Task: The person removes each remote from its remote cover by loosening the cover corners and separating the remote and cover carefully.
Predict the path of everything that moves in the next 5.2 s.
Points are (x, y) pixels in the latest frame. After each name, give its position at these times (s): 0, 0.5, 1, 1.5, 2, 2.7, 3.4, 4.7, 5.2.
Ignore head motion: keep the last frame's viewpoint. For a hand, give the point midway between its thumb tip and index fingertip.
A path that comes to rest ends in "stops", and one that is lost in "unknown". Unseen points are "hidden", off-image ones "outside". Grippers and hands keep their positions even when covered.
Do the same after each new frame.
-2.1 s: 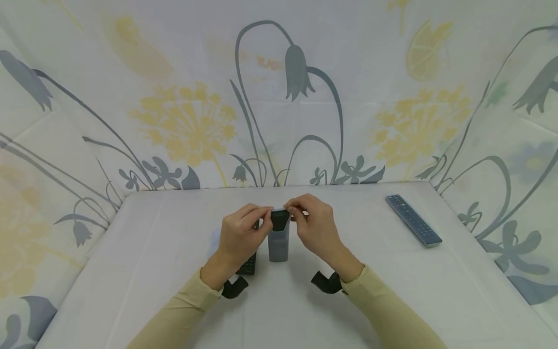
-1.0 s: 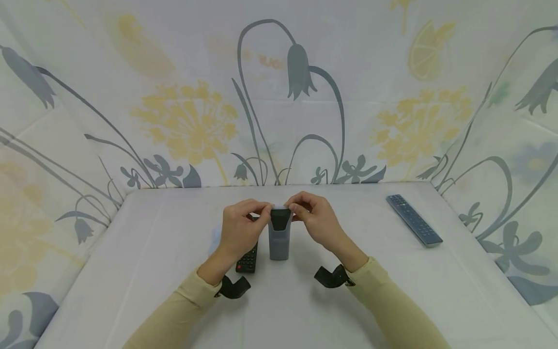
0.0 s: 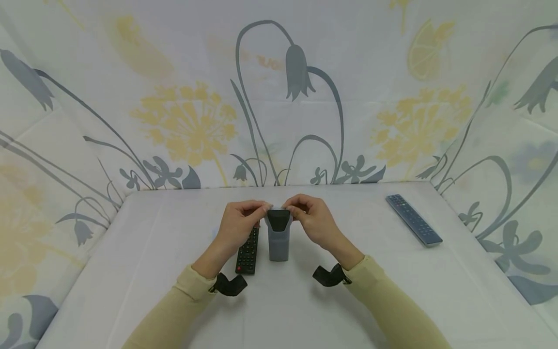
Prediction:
left hand: (273, 206) (274, 207) (272, 208) (271, 216) (272, 217) (270, 216) (270, 218) (271, 226) (271, 230)
right hand: (288, 208) (289, 205) (290, 209) (293, 210) (293, 213) (291, 212) (291, 213) (291, 225) (291, 230)

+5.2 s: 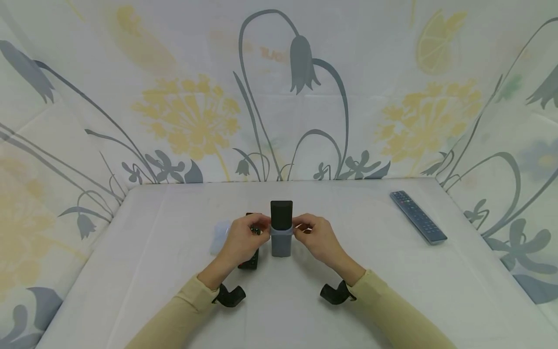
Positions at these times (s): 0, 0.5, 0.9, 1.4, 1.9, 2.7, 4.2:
left hand: (274, 226) (274, 230) (275, 232) (275, 235) (275, 238) stops
right hand: (294, 227) (294, 231) (293, 233) (293, 235) (293, 238) (294, 243) (294, 243)

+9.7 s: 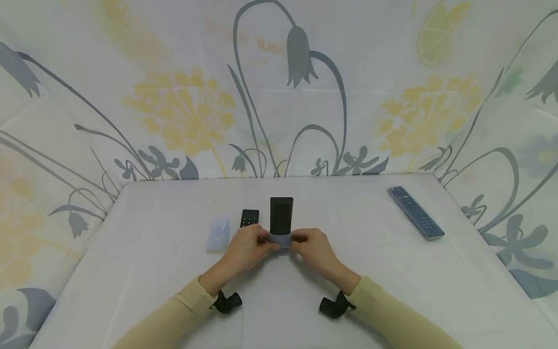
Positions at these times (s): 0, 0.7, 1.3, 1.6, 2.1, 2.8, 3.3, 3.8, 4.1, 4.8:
black remote control: (281, 224) (281, 223) (283, 223) (283, 224) (287, 216) (290, 217) (287, 225) (287, 230) (286, 233) (284, 235)
translucent blue silicone remote cover: (280, 242) (280, 242) (281, 242) (281, 243) (280, 236) (270, 233) (258, 221) (261, 222) (262, 221) (260, 217)
left hand: (278, 245) (279, 244) (280, 244) (280, 244) (280, 240) (272, 238) (260, 230) (263, 228) (260, 224) (253, 214)
right hand: (291, 241) (294, 229) (294, 210) (292, 209) (299, 202) (307, 206) (307, 216) (308, 227) (306, 232) (297, 237)

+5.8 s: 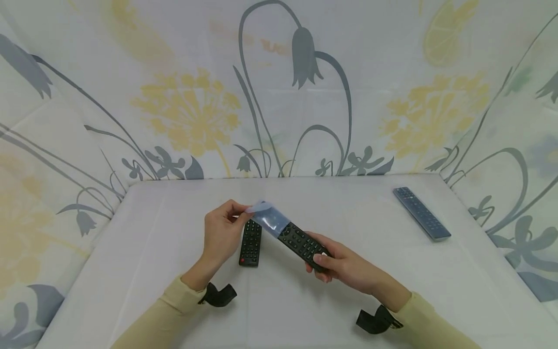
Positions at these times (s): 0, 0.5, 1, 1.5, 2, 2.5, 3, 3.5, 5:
black remote control: (296, 239) (302, 245) (306, 247) (300, 247) (300, 248) (302, 252) (304, 254) (305, 257) (311, 254)
translucent blue silicone remote cover: (270, 218) (275, 228) (277, 229) (272, 232) (269, 233) (269, 236) (266, 237) (261, 237) (256, 236)
left hand: (255, 211) (255, 223) (259, 227) (263, 224) (257, 224) (256, 226) (252, 227) (247, 226) (243, 229)
right hand: (308, 244) (321, 251) (324, 252) (317, 250) (319, 254) (322, 257) (324, 259) (325, 261) (332, 256)

